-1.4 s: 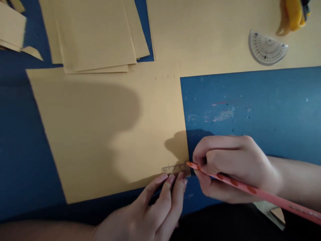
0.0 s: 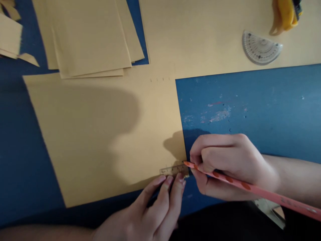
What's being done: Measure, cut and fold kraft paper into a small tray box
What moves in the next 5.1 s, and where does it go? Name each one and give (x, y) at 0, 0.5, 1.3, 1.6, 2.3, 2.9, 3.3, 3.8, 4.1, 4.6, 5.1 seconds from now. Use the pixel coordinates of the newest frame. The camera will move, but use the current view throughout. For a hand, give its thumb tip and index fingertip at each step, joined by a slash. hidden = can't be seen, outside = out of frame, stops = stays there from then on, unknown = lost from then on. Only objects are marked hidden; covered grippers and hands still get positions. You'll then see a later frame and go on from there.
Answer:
pink pencil: (255, 190) (254, 192) (257, 187) hidden (264, 47) (300, 19) stops
clear plastic ruler: (174, 171) (174, 171) (174, 171) (175, 169) (183, 174) (179, 152) (176, 159) (172, 152) (173, 152) (174, 153) (178, 157)
marked kraft paper sheet: (110, 134) (110, 134) (110, 134) (110, 134) (124, 155) (125, 153) (128, 175) (131, 173) stops
clear plastic protractor: (261, 50) (261, 50) (261, 50) (261, 50) (261, 50) (261, 50) (261, 50) (261, 50) (255, 53) (280, 56) (221, 119)
left hand: (178, 217)/(181, 186) (178, 219)/(181, 188) (177, 218)/(181, 187) (183, 226)/(183, 185) (164, 143)/(161, 107) (169, 86)/(168, 61) (171, 103)/(169, 83) (168, 103)/(166, 86) (166, 104)/(165, 87) (167, 104)/(166, 88) (177, 106)/(176, 87)
right hand: (195, 162)/(212, 177) (195, 163)/(212, 178) (197, 164)/(213, 178) (210, 163)/(222, 179) (280, 62)/(277, 66) (186, 173)/(175, 141) (186, 179)/(175, 150) (277, 51)/(266, 38) (259, 61)/(263, 51) (305, 47)/(306, 43) (210, 118)/(214, 105)

